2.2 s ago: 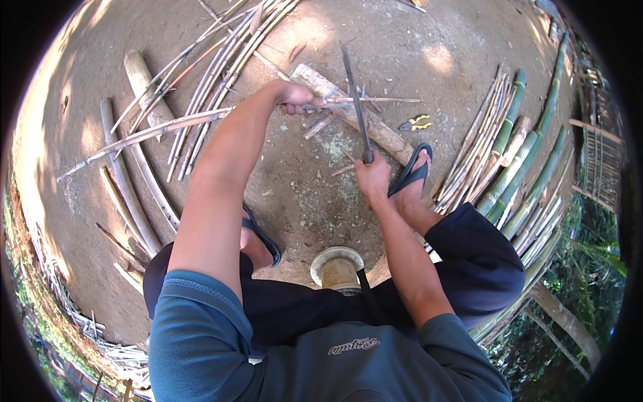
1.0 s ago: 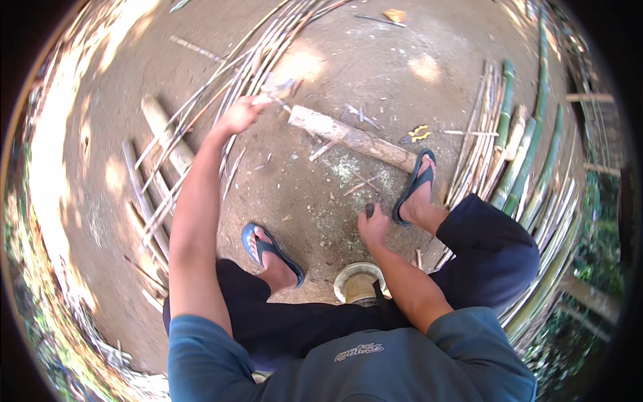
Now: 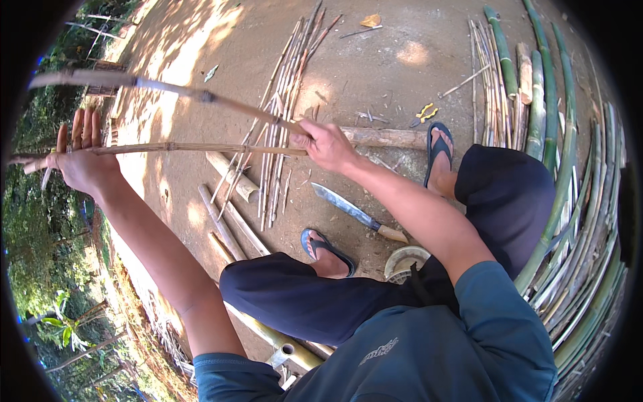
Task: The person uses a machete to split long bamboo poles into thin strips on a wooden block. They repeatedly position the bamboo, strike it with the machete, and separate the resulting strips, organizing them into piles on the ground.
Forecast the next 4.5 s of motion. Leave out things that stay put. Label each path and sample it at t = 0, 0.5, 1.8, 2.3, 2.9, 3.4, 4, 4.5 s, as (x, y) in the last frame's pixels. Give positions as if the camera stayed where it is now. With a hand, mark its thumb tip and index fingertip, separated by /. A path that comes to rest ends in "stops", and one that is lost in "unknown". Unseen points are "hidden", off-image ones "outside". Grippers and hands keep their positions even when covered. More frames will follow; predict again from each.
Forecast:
thin tan bamboo stick with dark nodes: hidden hidden hidden hidden (355, 113) (503, 68) hidden hidden
thin tan bamboo stick: (171, 147) (230, 168) (250, 194) (256, 196) (304, 142) (480, 61) hidden hidden
short thin bamboo offcut: (465, 81) (465, 81) (458, 72) (427, 75) stops
left hand: (47, 165)/(70, 125) (128, 197)/(141, 178) (194, 176)/(199, 179) (194, 172)/(200, 173) (224, 158)/(232, 153) (269, 150)/(272, 155) (282, 192)/(279, 192) (283, 183)/(275, 180)
right hand: (292, 132)/(296, 130) (512, 30)/(512, 19) (442, 95)/(451, 100) (482, 114)/(490, 114) (373, 125)/(384, 119) (494, 104)/(499, 114) (503, 129)/(514, 139) (517, 125)/(528, 134)

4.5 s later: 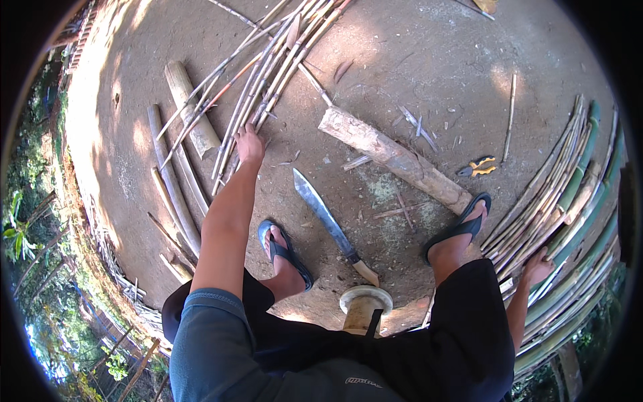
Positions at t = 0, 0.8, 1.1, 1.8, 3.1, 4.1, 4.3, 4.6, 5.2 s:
long reddish-tipped bamboo cane: (221, 92) (277, 24) (372, 151) (427, 198) (343, 266) (321, 243) (358, 238) (394, 196) (414, 156)
thin tan bamboo stick with dark nodes: hidden hidden outside hidden (199, 271) (209, 273) (262, 266) (328, 218) (325, 164)
left hand: (259, 138)/(251, 129) (183, 147)/(177, 152) (183, 217)/(172, 212) (117, 227)/(71, 243) (84, 212)/(74, 202) (84, 224)/(78, 221) (85, 222)/(87, 216) (90, 218)/(94, 217) (110, 205)/(109, 207)

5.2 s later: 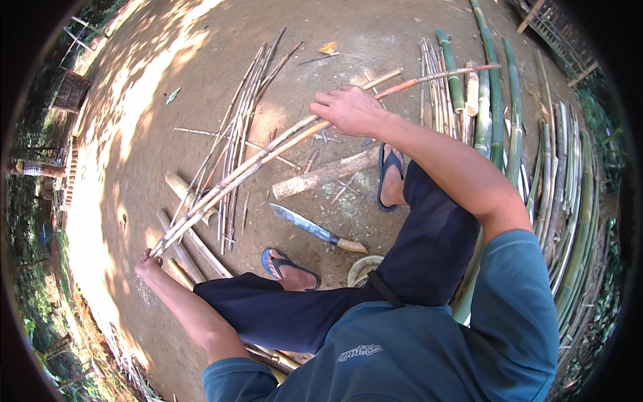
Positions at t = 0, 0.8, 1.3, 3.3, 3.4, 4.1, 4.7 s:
long reddish-tipped bamboo cane: (306, 134) (305, 153) (265, 129) (205, 80) (206, 78) (184, 76) (173, 84)
thin tan bamboo stick with dark nodes: (266, 149) (257, 202) (231, 197) (181, 165) (181, 164) (170, 175) (167, 180)
small bunch of tan bamboo sticks: hidden hidden hidden (474, 193) (475, 196) (460, 180) (461, 193)
left hand: (143, 261)/(143, 258) (228, 198)/(213, 190) (242, 180)/(236, 194) (190, 169)/(181, 181) (191, 168)/(181, 179) (179, 174)/(170, 185) (179, 179)/(171, 187)
right hand: (330, 126)/(320, 107) (289, 177)/(297, 176) (300, 139)/(269, 124) (470, 192)/(476, 194) (471, 195)/(477, 196) (458, 187)/(465, 185) (465, 182)/(459, 192)

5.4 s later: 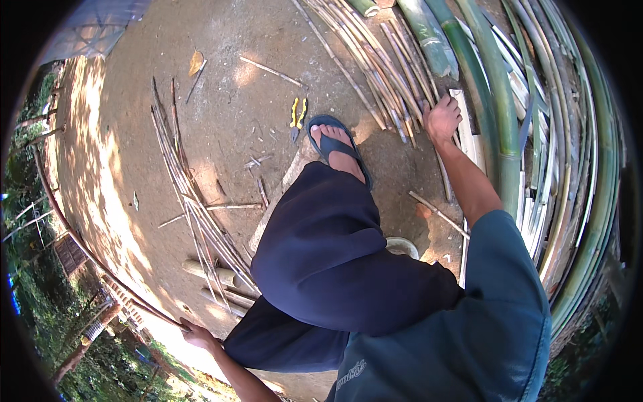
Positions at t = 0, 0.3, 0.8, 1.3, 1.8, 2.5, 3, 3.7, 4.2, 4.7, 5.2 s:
long reddish-tipped bamboo cane: (111, 276) (110, 271) (115, 295) (116, 306) (131, 331) (139, 337) (141, 344) (146, 346) stops
thin tan bamboo stick with dark nodes: (176, 324) (176, 321) (178, 329) (179, 333) stops
bundle of thin cut bamboo sticks: (367, 60) (365, 54) (347, 49) (334, 43) (333, 33) (318, 28) (242, 92) (236, 88) (240, 91) stops
small bunch of tan bamboo sticks: (424, 95) (338, 71) stops
single slender bamboo stick: hidden hidden hidden hidden hidden hidden (286, 47) (286, 47) (299, 29) (228, 68) (238, 74)
left hand: (181, 316)/(185, 320) (180, 316)/(185, 319) (179, 320)/(184, 324) (178, 322)/(192, 327) (172, 323)/(189, 332) (172, 324)/(187, 331) (168, 325)/(184, 333) stops
right hand: (428, 102)/(446, 96) (375, 92)/(403, 68) (364, 97)/(384, 61) (355, 80)/(370, 61) (356, 59)/(366, 45) (312, 34)/(326, 33) (236, 104)/(253, 89) (254, 95)/(275, 79) (359, 75)/(367, 68) (255, 90)/(261, 82) (257, 107)/(268, 96)

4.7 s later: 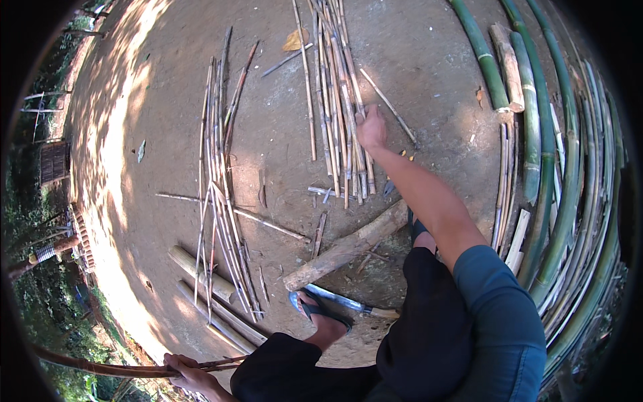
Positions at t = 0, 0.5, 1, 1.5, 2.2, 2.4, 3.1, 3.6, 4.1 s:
wooden log chopping block: (347, 248) (347, 248) (347, 248) (347, 248) (347, 248) (347, 248) (327, 243) (314, 205) (323, 216)
long reddish-tipped bamboo cane: (126, 372) (132, 375) (208, 369) (213, 368) (233, 271) (212, 293) (240, 304) (254, 288) (289, 248)
thin tan bamboo stick with dark nodes: (169, 369) (174, 372) hidden hidden (207, 336) (206, 346) (227, 356) (238, 336) (271, 288)
left hand: (163, 355)/(182, 365) (163, 359)/(183, 370) (160, 359)/(175, 364) (161, 350)/(166, 351) (222, 330)/(217, 331) (218, 343)/(216, 344) (233, 345)/(231, 348) (248, 317)/(244, 322) (291, 258)/(286, 259)
right hand: (359, 114)/(368, 109) (353, 134)/(368, 128) (361, 124)/(372, 125) (507, 256)/(515, 257) (473, 122)/(470, 103) (421, 182)/(408, 167) (386, 239)/(387, 216) (363, 232)/(372, 209) (382, 266)/(380, 251)

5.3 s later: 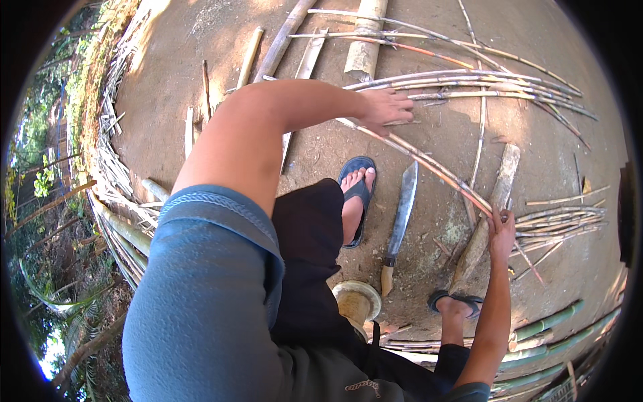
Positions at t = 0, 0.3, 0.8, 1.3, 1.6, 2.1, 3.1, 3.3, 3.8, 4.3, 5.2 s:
long reddish-tipped bamboo cane: (427, 164) (401, 152) (401, 138) (402, 139) (400, 134) (405, 133) (391, 127) (392, 129) (391, 132) (413, 157) (433, 183)
thin tan bamboo stick with dark nodes: (402, 144) (376, 130) (378, 124) (377, 121) (377, 115) (382, 112) (363, 108) (363, 109) (364, 116) (387, 139) (402, 165)
split half bamboo piece: (304, 72) (301, 82) (305, 83) (303, 85) (304, 82) (306, 81) (295, 102) stops
left hand: (388, 132)/(407, 118) (295, 93)/(289, 99) (297, 85)/(299, 87) (296, 81)/(296, 85) (299, 75)/(299, 79) (302, 69)/(307, 67) (241, 57)/(254, 51) (242, 58)/(254, 52) (240, 65)/(250, 59) (231, 74)/(239, 70) (282, 72)/(266, 72)
right hand: (491, 220)/(495, 205) (492, 224)/(497, 208) (492, 223)/(498, 210) (491, 223)/(496, 217) (492, 222)/(497, 214) (492, 221)/(495, 214) (496, 222)/(498, 219) (496, 224)/(497, 219) (497, 223)/(499, 216) (494, 223)/(498, 216) (489, 221)/(491, 215)

